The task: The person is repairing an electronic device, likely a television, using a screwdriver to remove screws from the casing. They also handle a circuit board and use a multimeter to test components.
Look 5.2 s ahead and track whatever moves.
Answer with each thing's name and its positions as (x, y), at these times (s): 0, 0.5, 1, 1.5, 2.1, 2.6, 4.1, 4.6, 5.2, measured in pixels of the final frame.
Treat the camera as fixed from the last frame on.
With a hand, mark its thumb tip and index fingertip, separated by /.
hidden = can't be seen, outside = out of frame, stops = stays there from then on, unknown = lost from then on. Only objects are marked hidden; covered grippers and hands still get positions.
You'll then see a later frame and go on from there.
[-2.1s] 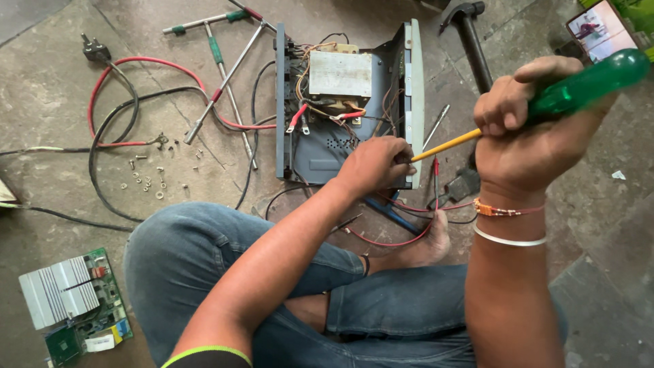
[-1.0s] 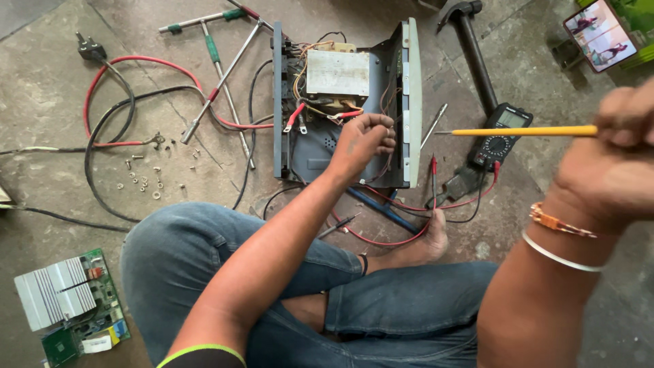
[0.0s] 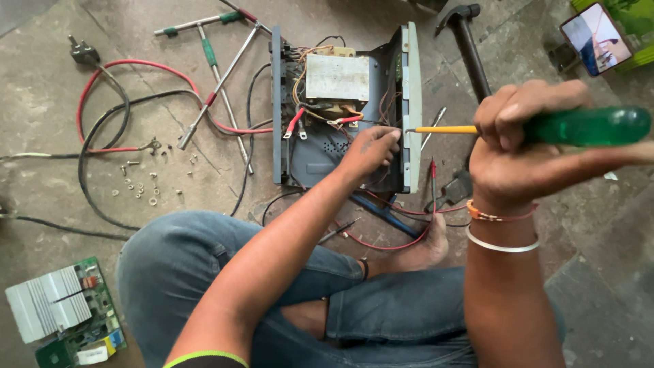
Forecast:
long yellow screwdriver with green handle: (521, 129) (525, 116) (514, 98) (514, 81) (522, 94) (529, 81) (508, 67) (517, 71) (505, 91)
right hand: (645, 176)/(520, 125) outside/(522, 121) outside/(557, 89) (627, 76)/(559, 83) outside/(567, 86) outside/(598, 71) outside/(589, 62) (636, 8)/(605, 58) (617, 18)/(603, 64)

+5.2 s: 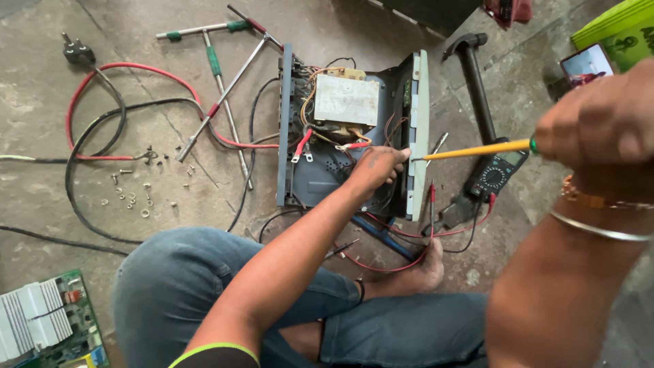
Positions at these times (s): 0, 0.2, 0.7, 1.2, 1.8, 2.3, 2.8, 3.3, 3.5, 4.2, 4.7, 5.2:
long yellow screwdriver with green handle: (531, 144) (541, 117) (542, 127) (544, 127) (546, 141) (547, 145) (544, 139) (544, 135) (549, 122) (541, 139) (541, 130) (547, 126)
left hand: (408, 150)/(403, 166) (408, 151)/(405, 165) (406, 151)/(403, 166) (407, 151)/(402, 166) (406, 150)/(404, 165) (406, 152)/(404, 165) (406, 153)/(405, 165) (406, 154)/(405, 167) (406, 153)/(405, 166) (408, 154)/(403, 169) (411, 153)/(401, 157) (419, 166)/(418, 158)
right hand: outside/(637, 133) outside/(638, 131) outside/(632, 126) (630, 107)/(606, 150) (641, 132)/(606, 169) (645, 135)/(605, 166) (646, 125)/(600, 152) outside/(603, 139) outside/(604, 136) outside/(602, 135) outside/(599, 127) outside/(605, 118)

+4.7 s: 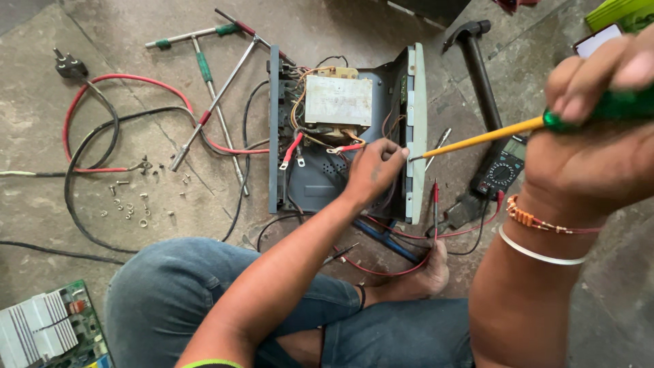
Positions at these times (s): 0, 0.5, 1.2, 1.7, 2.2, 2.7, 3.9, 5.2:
long yellow screwdriver with green handle: (533, 124) (540, 119) (568, 132) (538, 116) (531, 110) (525, 112) (528, 57) (533, 49)
left hand: (406, 150)/(397, 154) (413, 164)/(412, 156) (409, 146)/(405, 145) (405, 152)/(406, 149) (405, 152)/(406, 157) (406, 152)/(405, 159) (414, 160)/(403, 165) (412, 128)/(406, 121)
right hand: outside/(599, 118) outside/(605, 108) outside/(629, 132) outside/(622, 106) outside/(613, 98) outside/(600, 103) outside outside

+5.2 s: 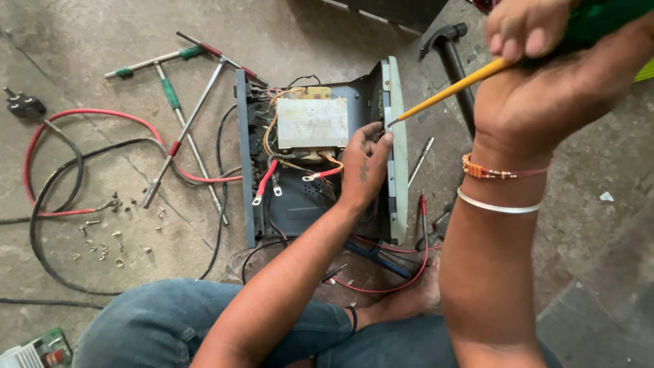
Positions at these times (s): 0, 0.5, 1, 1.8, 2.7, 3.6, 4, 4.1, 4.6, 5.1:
long yellow screwdriver with green handle: (506, 62) (503, 66) (488, 64) (475, 75) (483, 69) (501, 38) (483, 72) (482, 68) (491, 60) (507, 60)
right hand: outside (629, 53)/(570, 5) (550, 60)/(525, 14) (562, 65)/(502, 40) (558, 69)/(498, 46) (575, 1)/(542, 42) outside/(541, 26) outside/(545, 16) outside/(561, 4) outside/(568, 18)

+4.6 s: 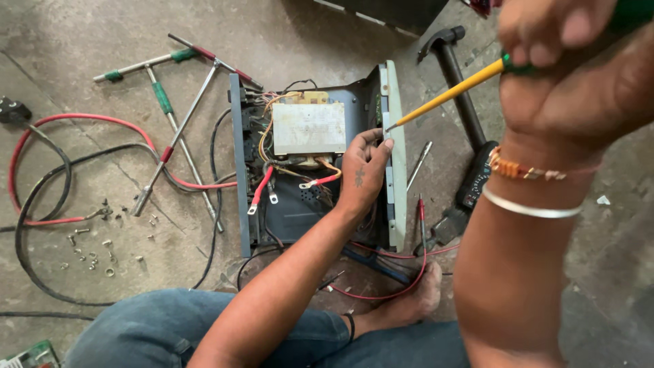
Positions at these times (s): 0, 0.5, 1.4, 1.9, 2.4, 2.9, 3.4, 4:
long yellow screwdriver with green handle: (499, 66) (515, 66) (520, 111) (516, 95) (503, 91) (507, 46) (496, 14) (488, 16)
left hand: (391, 141)/(386, 132) (393, 143)/(378, 126) (389, 129)/(380, 122) (381, 137)/(391, 138) (378, 141)/(390, 135) (387, 137)/(392, 135) (393, 139)/(394, 136) (392, 139)/(392, 136)
right hand: outside/(572, 9) outside/(580, 24) outside/(585, 94) outside/(552, 82) (643, 152)/(531, 81) (644, 97)/(518, 66) outside outside

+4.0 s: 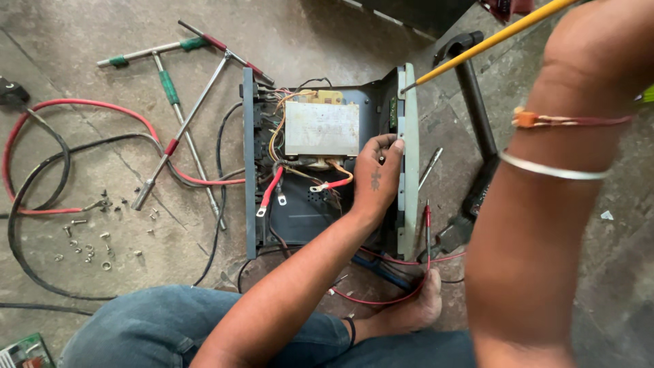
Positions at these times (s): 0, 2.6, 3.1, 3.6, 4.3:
long yellow screwdriver with green handle: (516, 28) hidden hidden hidden (570, 274)

